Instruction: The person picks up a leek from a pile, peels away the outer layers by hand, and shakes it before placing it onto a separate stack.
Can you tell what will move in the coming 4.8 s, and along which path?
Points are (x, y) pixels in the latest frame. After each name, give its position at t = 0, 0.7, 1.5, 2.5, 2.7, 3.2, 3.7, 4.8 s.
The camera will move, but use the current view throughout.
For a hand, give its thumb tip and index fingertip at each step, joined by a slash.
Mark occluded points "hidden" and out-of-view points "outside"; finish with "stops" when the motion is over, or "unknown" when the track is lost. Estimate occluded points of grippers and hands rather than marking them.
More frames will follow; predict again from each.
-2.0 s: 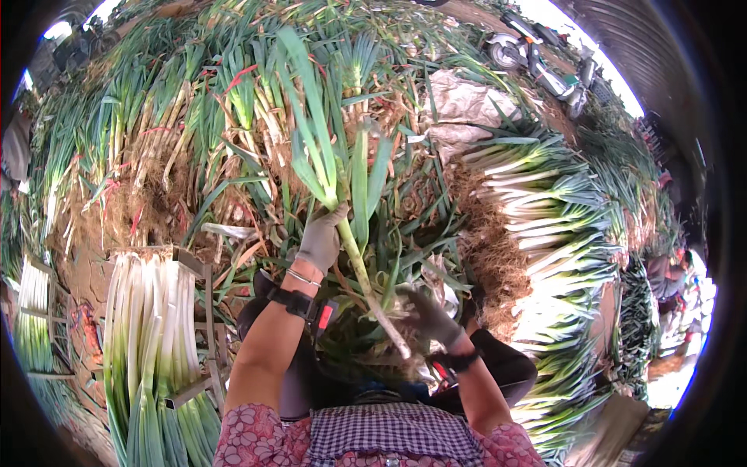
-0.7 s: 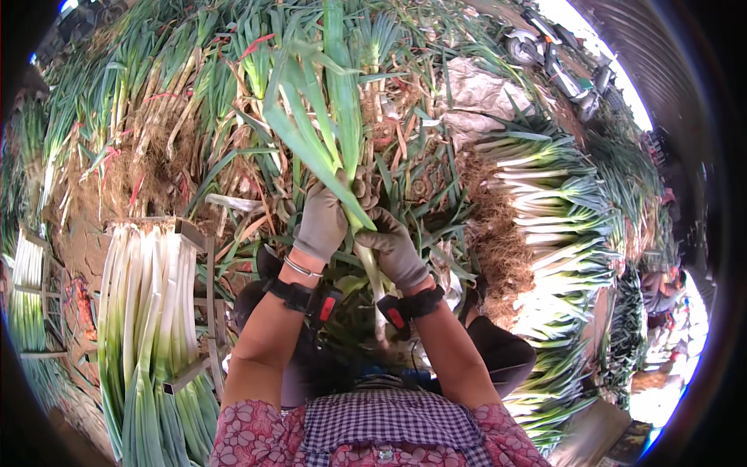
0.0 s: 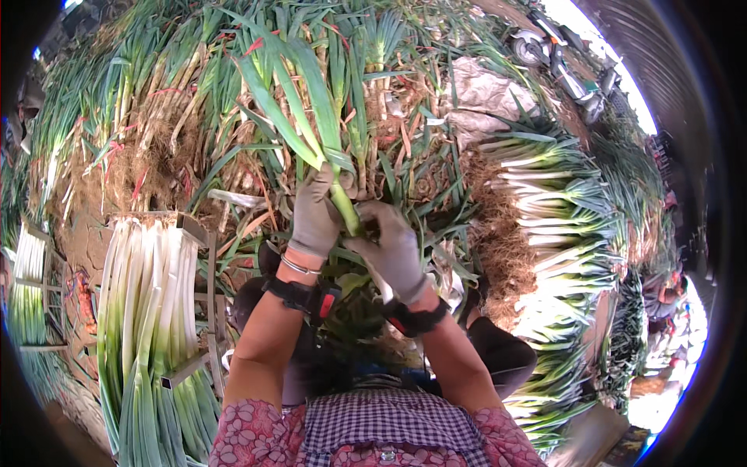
slender leek with a curved white stalk: (333, 182) (326, 189) (345, 164) (335, 160) (338, 163) (336, 164) (313, 160) (358, 173)
left hand: (321, 163)/(336, 170) (323, 168)/(333, 167) (356, 209)/(366, 177) (346, 183)/(350, 173) (349, 186)/(352, 171) (344, 189)/(350, 173) (327, 177)/(336, 163) (362, 204)/(377, 189)
right hand: (356, 240)/(371, 209) (356, 229)/(360, 219) (359, 251)/(370, 237) (404, 224)/(408, 214) (370, 212)/(376, 205) (368, 220)/(378, 224) (458, 243)/(456, 236) (380, 230)/(372, 225)

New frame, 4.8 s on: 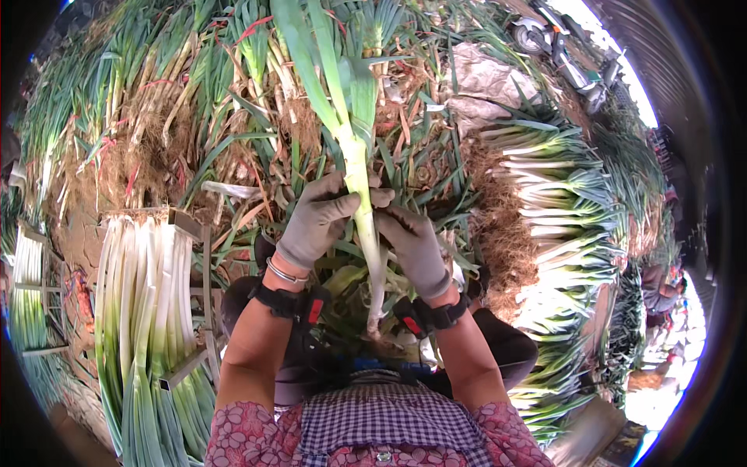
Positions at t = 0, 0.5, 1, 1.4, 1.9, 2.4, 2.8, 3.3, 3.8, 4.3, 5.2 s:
slender leek with a curved white stalk: (355, 163) (305, 149) (268, 160) (222, 179) (239, 161) (208, 162) (215, 170) (208, 174) (236, 163) (307, 167) (282, 161)
thick leek with a straight stalk: (359, 134) (359, 134) (359, 134) (359, 134) (359, 134) (359, 134) (359, 134) (360, 131) (360, 178) (371, 193) (326, 176)
left hand: (360, 197)/(375, 180) (306, 161)/(323, 146) (249, 140)/(262, 138) (207, 161)/(212, 159) (224, 148)/(237, 145) (197, 150)/(208, 141) (195, 156)/(203, 149) (212, 171)/(220, 165) (266, 157)/(270, 154) (335, 161)/(328, 163) (314, 160)/(308, 151)
right hand: (379, 224)/(371, 218) (401, 309)/(394, 302) (370, 261)/(348, 258) (433, 330)/(430, 333) (340, 221)/(339, 196) (445, 262)/(445, 254) (389, 204)/(384, 201) (353, 205)/(359, 198) (393, 247)/(389, 246) (425, 308)/(425, 287) (314, 194)/(327, 171)

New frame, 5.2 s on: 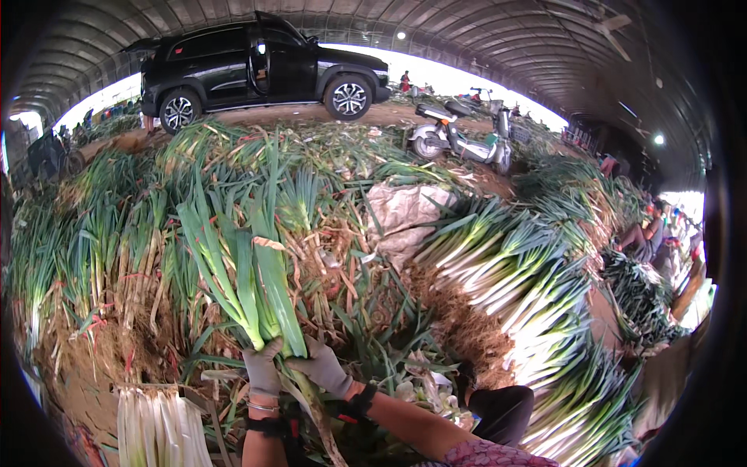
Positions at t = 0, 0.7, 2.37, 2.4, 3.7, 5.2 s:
slender leek with a curved white stalk: (257, 342) (253, 334) (232, 336) (226, 336) (218, 335) (265, 343)
thick leek with a straight stalk: (292, 346) (284, 327) (265, 340) (265, 343) (248, 337) (289, 345)
left hand: (279, 337)/(273, 331) (267, 326)/(269, 326) (249, 324)/(246, 324) (246, 323)/(243, 323) (233, 325)/(237, 329) (283, 346)/(282, 325)
right hand: (287, 360)/(292, 342) (301, 365)/(299, 329) (301, 377)/(302, 363) (303, 380)/(304, 369) (341, 393)/(341, 377) (298, 364)/(305, 350)

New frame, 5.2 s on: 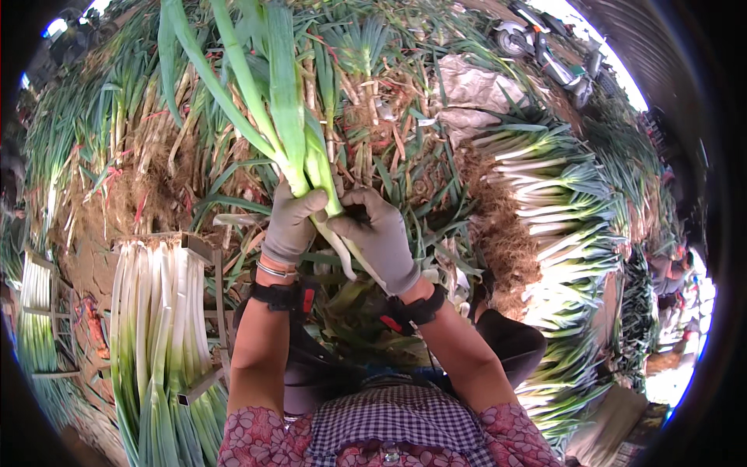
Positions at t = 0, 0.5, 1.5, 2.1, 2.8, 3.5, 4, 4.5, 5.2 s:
slender leek with a curved white stalk: (298, 184) (298, 185) (302, 184) (307, 182) (299, 182) (255, 176) (248, 175) (258, 188) (222, 195)
thick leek with a straight stalk: (326, 193) (330, 191) (335, 200) (332, 196) (326, 197) (290, 182) (277, 185) (284, 198) (254, 196)
left hand: (322, 193)/(324, 166) (326, 192)/(329, 154) (332, 184)/(332, 164) (342, 187)/(335, 185) (333, 176)/(322, 179) (275, 163)/(284, 157) (266, 164)/(272, 166) (277, 180)/(279, 184) (236, 176)/(234, 179)
right hand: (334, 221)/(346, 203) (342, 226)/(356, 211) (353, 218)/(361, 211) (349, 240)/(359, 233) (345, 223)/(357, 214) (417, 247)/(415, 218) (417, 281)/(404, 267) (460, 326)/(452, 324) (453, 257)/(459, 227)

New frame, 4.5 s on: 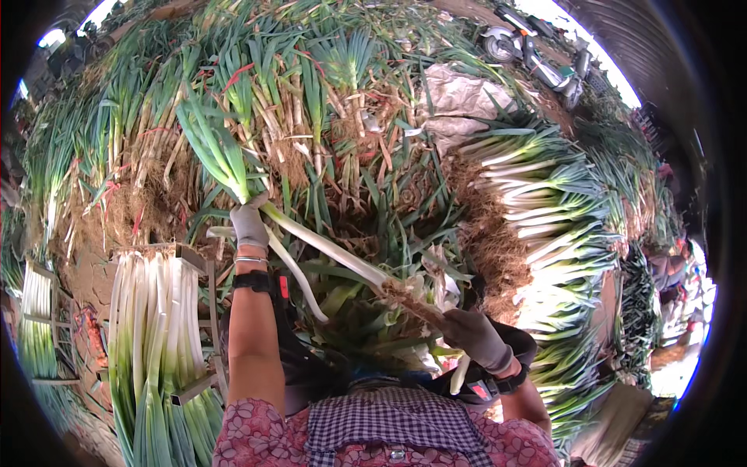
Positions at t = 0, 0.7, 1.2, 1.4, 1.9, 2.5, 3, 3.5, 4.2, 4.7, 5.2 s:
slender leek with a curved white stalk: (245, 201) (211, 208) (245, 179) (272, 183) (311, 177) (302, 183) (372, 242) (394, 276) (408, 288) (404, 259) (408, 246)
thick leek with a straight stalk: (267, 209) (242, 208) (277, 181) (317, 204) (340, 187) (328, 183) (401, 238) (422, 270) (440, 285) (435, 266) (454, 259)
left hand: (263, 193)/(265, 196) (224, 190)/(223, 193) (253, 162)/(252, 167) (283, 165)/(279, 167) (335, 163)/(336, 167) (328, 159)/(326, 172) (409, 237)/(405, 233) (424, 281)/(427, 260) (436, 294)/(437, 267) (433, 246)/(435, 245) (441, 223)/(430, 233)
right hand: (441, 328)/(433, 327) (429, 260)/(434, 231) (460, 260)/(465, 231) (439, 312)/(441, 283) (510, 302)/(514, 274) (487, 288)/(504, 268) (461, 285)/(479, 249) (496, 284)/(502, 245) (528, 274)/(534, 260) (491, 274)/(522, 247) (528, 305)/(548, 286)

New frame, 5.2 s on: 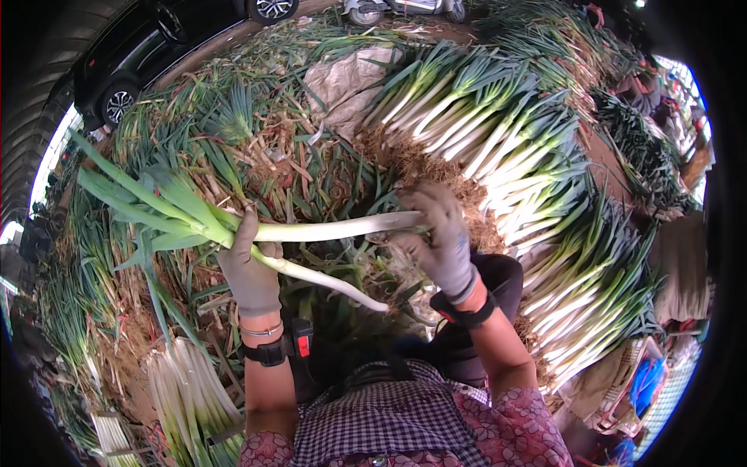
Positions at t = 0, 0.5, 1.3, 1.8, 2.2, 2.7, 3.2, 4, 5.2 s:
slender leek with a curved white stalk: (233, 243) (246, 249) (232, 253) (228, 257) (241, 270) (235, 278) (221, 277) (207, 249) (610, 316)
thick leek with a straight stalk: (264, 232) (282, 244) (265, 248) (258, 251) (275, 261) (268, 272) (253, 267) (230, 239) (607, 304)
left hand: (247, 213)/(250, 224) (268, 226)/(270, 233) (252, 229)/(255, 235) (244, 234)/(248, 242) (266, 249)/(265, 251) (260, 259)/(260, 254) (240, 256)/(245, 253) (190, 223)/(200, 214) (492, 201)/(492, 194)
right hand: (401, 225)/(411, 193) (371, 198)/(380, 196) (376, 236)/(388, 223) (380, 225)/(390, 218) (336, 222)/(347, 221) (357, 261)/(356, 245) (390, 214)/(394, 222) (364, 276)/(353, 231) (548, 343)/(565, 350)

